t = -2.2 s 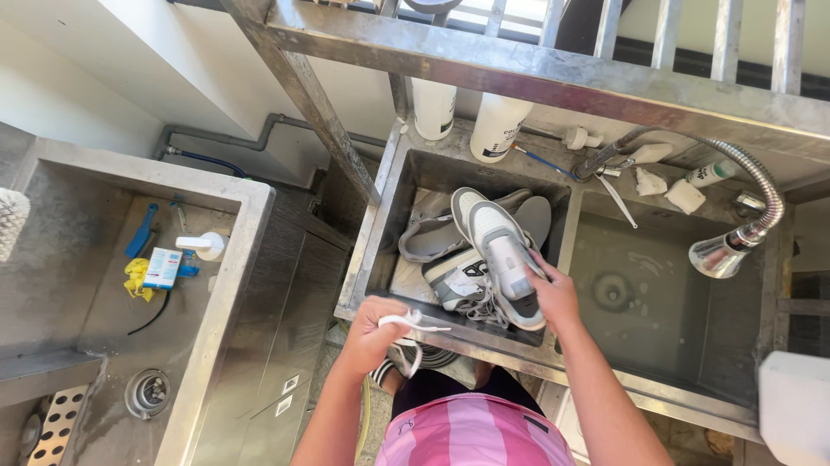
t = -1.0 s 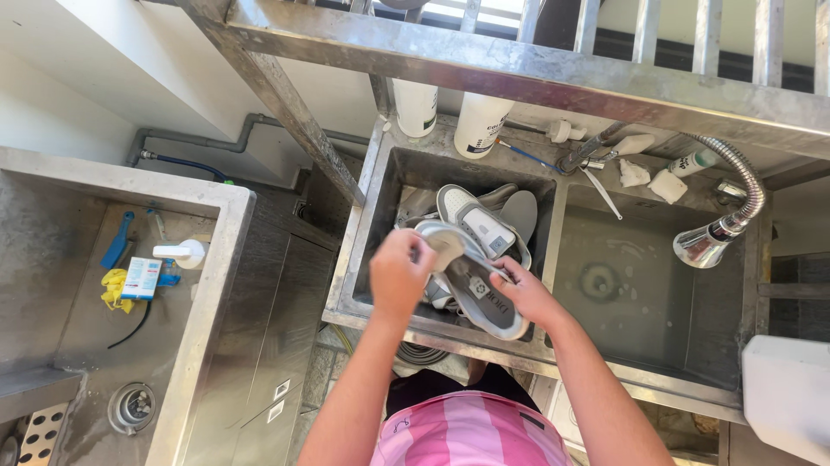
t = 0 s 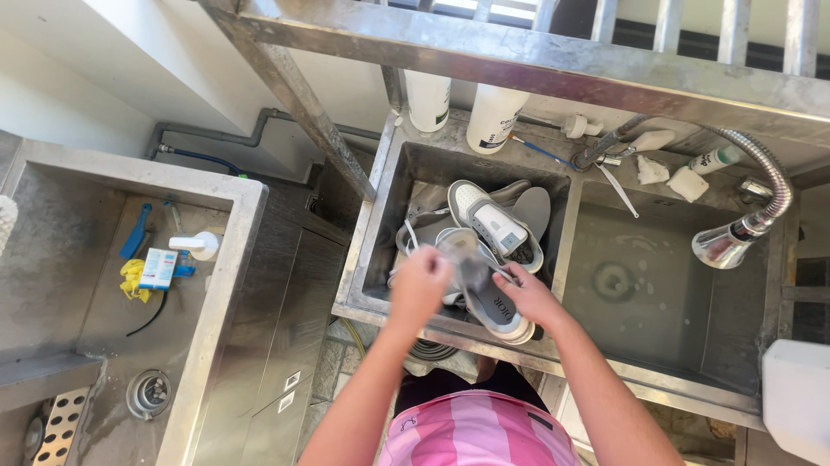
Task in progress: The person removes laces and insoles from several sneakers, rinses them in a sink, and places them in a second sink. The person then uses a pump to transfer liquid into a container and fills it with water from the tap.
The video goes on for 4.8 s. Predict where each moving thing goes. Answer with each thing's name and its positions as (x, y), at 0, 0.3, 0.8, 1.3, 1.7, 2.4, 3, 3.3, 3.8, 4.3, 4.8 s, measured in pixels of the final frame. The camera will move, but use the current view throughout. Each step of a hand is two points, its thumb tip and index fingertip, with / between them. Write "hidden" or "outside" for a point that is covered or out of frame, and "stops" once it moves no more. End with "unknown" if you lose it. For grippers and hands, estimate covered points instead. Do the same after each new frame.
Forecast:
grey-white low-top sneaker with patterned side: (485, 285) (486, 271) (523, 255) (548, 245) (538, 263) stops
grey-white mid-top sneaker with CD logo: (451, 280) (451, 280) (451, 280) (451, 280) (451, 280) (472, 229) (612, 293) (595, 325) (567, 286) (608, 339) (665, 299)
grey-white mid-top sneaker with CD logo: (423, 233) (423, 233) (423, 233) (426, 226) (431, 268) (421, 284) (431, 286) (436, 273) (447, 277) stops
bunch of white shoelaces: (492, 279) (492, 279) (492, 279) (492, 279) (492, 279) (492, 279) (492, 279) (492, 279) (533, 251) (507, 236) (523, 250)
clear plastic shoe insert: (463, 268) (372, 224) hidden hidden hidden hidden hidden hidden hidden hidden (415, 224)
left hand: (442, 263)/(440, 268) (366, 233)/(350, 231) (466, 286)/(459, 245) (461, 257)/(452, 245) (442, 243)/(438, 238) (450, 228)/(434, 233) (456, 259)/(441, 258) (470, 270)/(462, 241) (487, 284)/(500, 264) (440, 205)/(449, 209) (468, 266)/(448, 248)
right hand: (493, 274)/(496, 275) (509, 267)/(509, 258) (557, 257)/(554, 252) (583, 259)/(573, 254) (572, 279)/(571, 274) (445, 303)/(494, 233) (685, 330)/(641, 309) (659, 328)/(609, 319) (628, 281)/(591, 279) (662, 296)/(635, 283) (708, 314)/(701, 332)

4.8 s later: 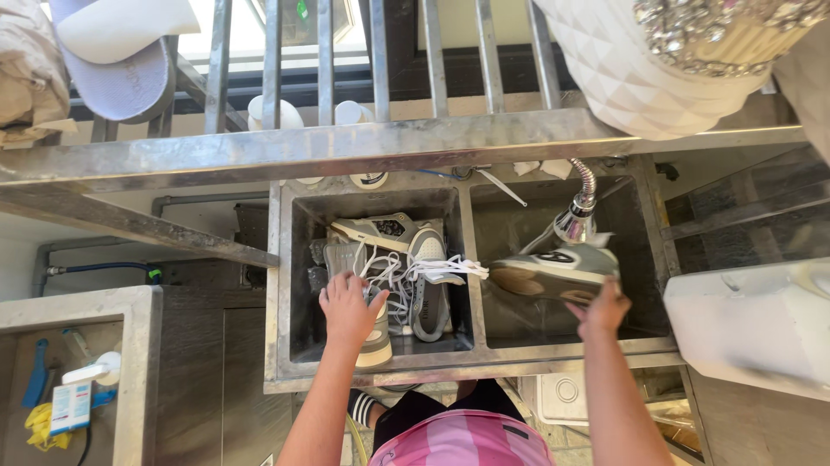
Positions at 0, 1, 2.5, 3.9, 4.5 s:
grey-white mid-top sneaker with CD logo: (558, 273) (515, 253) (522, 287) stops
grey-white mid-top sneaker with CD logo: (367, 324) (367, 324) (352, 322) (606, 332) (632, 287)
white shoelace: hidden hidden hidden (458, 330) (543, 260)
left hand: (386, 295)/(362, 284) (463, 287)/(460, 261) (389, 385)/(354, 365) outside/(639, 435) (534, 294)/(516, 248)
right hand: (611, 269)/(615, 286) (526, 268)/(541, 251) (457, 313)/(454, 302) (641, 343)/(617, 303) (633, 318)/(645, 267)

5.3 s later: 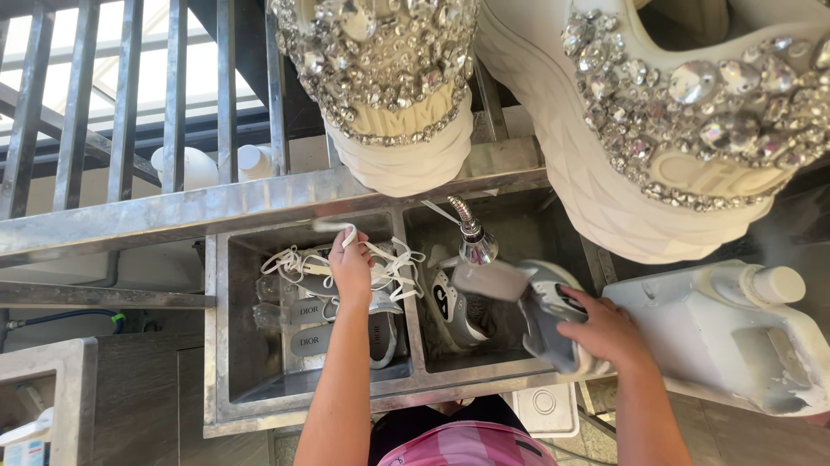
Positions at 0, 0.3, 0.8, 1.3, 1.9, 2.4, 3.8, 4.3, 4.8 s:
grey-white mid-top sneaker with CD logo: (455, 311) (455, 311) (449, 293) (453, 287) (453, 294) (444, 303) stops
grey-white mid-top sneaker with CD logo: (551, 317) (547, 266) (536, 269) (536, 265) (535, 265) (532, 281) stops
bunch of white shoelaces: (385, 272) (385, 272) (385, 272) (385, 272) (385, 272) (366, 302) (393, 294) (626, 307) (500, 303)
white shoelace: (376, 252) (409, 265) (431, 268) stops
left hand: (355, 225)/(367, 233) (428, 281)/(420, 264) (489, 325)/(482, 281) (491, 324)/(489, 286) (465, 295)/(450, 268) (431, 299)/(424, 300) (411, 334)/(419, 320) (382, 333)/(382, 323) (338, 272)/(357, 277)
right hand: (562, 330)/(565, 288) (526, 297)/(552, 253) (518, 310)/(521, 257) (517, 315)/(528, 261) (510, 310)/(529, 260) (425, 312)/(432, 249) (404, 330)/(405, 317) (644, 289)/(632, 312) (532, 303)/(534, 299)

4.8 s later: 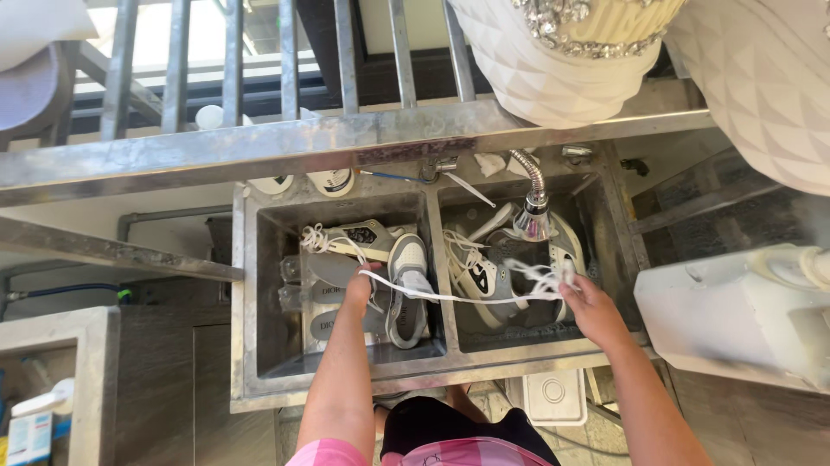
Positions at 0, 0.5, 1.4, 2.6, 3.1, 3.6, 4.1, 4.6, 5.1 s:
bunch of white shoelaces: (538, 281) (492, 293) (554, 284) (558, 299) (541, 296) stops
stack of grey Dior insoles: (335, 291) (335, 291) (335, 291) (335, 291) (335, 291) (335, 291) (338, 276) (340, 269) (428, 279)
left hand: (369, 247)/(387, 253) (544, 317)/(545, 310) (475, 309)/(475, 282) (370, 270)/(364, 269) (462, 275)/(466, 269) (359, 265)/(349, 271) (341, 259)/(333, 279) (346, 268)/(324, 273) (425, 285)/(406, 267)
right hand: (565, 284)/(565, 282) (494, 316)/(488, 278) (545, 259)/(539, 266) (576, 270)/(571, 272) (506, 276)/(492, 247) (514, 309)/(514, 300) (542, 310)/(537, 299) (508, 303)/(505, 291) (454, 307)/(457, 256)

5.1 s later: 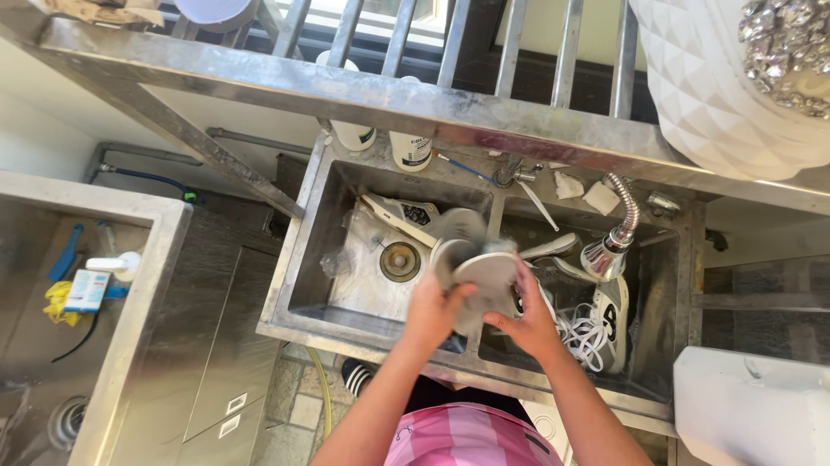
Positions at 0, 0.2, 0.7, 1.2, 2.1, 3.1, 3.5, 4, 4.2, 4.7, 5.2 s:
grey-white low-top sneaker with patterned side: (460, 230) (460, 230) (455, 271) (418, 261) (247, 327) (255, 328) (253, 327) (232, 331) (231, 336) (243, 330) (250, 330)
stack of grey Dior insoles: (475, 281) (514, 292) (508, 295) (505, 276) stops
left hand: (471, 286)/(459, 263) (461, 278)/(469, 283) (464, 298)/(442, 287) (419, 273)/(416, 267) (319, 332)/(309, 318) (292, 334)/(288, 329) (294, 336)/(288, 327) (290, 323)/(292, 321) (289, 342)/(276, 322) (293, 339)/(286, 329) (298, 332)/(297, 331)
right hand: (488, 316)/(507, 269) (521, 312)/(522, 296) (503, 317)/(527, 282) (491, 314)/(500, 275) (434, 278)/(449, 259) (467, 302)/(477, 287) (433, 288)/(434, 266) (303, 298)/(310, 277) (308, 306)/(315, 287) (313, 307)/(317, 295) (313, 311)/(318, 295)

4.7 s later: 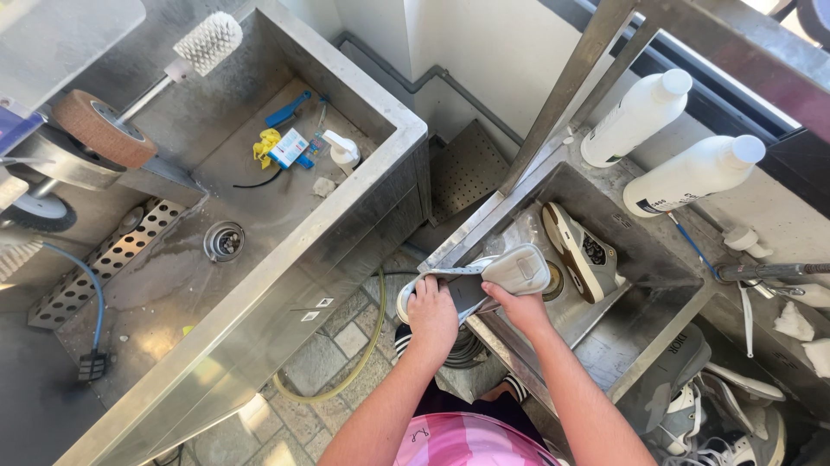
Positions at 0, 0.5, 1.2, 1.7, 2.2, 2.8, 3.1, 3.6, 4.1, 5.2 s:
grey-white low-top sneaker with patterned side: (475, 282) (475, 284) (471, 285) (468, 286) (460, 273) (449, 249) (452, 252) (472, 236) stops
grey-white low-top sneaker with patterned side: (581, 251) (581, 251) (581, 251) (581, 251) (581, 251) (581, 251) (581, 251) (581, 251) (581, 251) (559, 261)
single grey Dior insole: hidden hidden hidden hidden (441, 295) (439, 273) (437, 281) (421, 288) (573, 358) (685, 360)
left hand: (447, 298)/(442, 284) (455, 295)/(451, 292) (453, 301)/(449, 286) (459, 297)/(453, 288) (452, 277)/(436, 279) (445, 267)/(433, 273) (438, 251)/(432, 263) (399, 297)/(402, 294) (534, 373)/(544, 346) (435, 345)/(429, 325)
right hand: (484, 284)/(488, 274) (483, 287)/(490, 275) (482, 284)/(490, 273) (477, 282)/(502, 253) (462, 257)/(487, 225) (458, 246)/(469, 208) (459, 244)/(454, 212) (479, 223)/(495, 196) (560, 377)/(557, 364) (565, 276)/(591, 259)

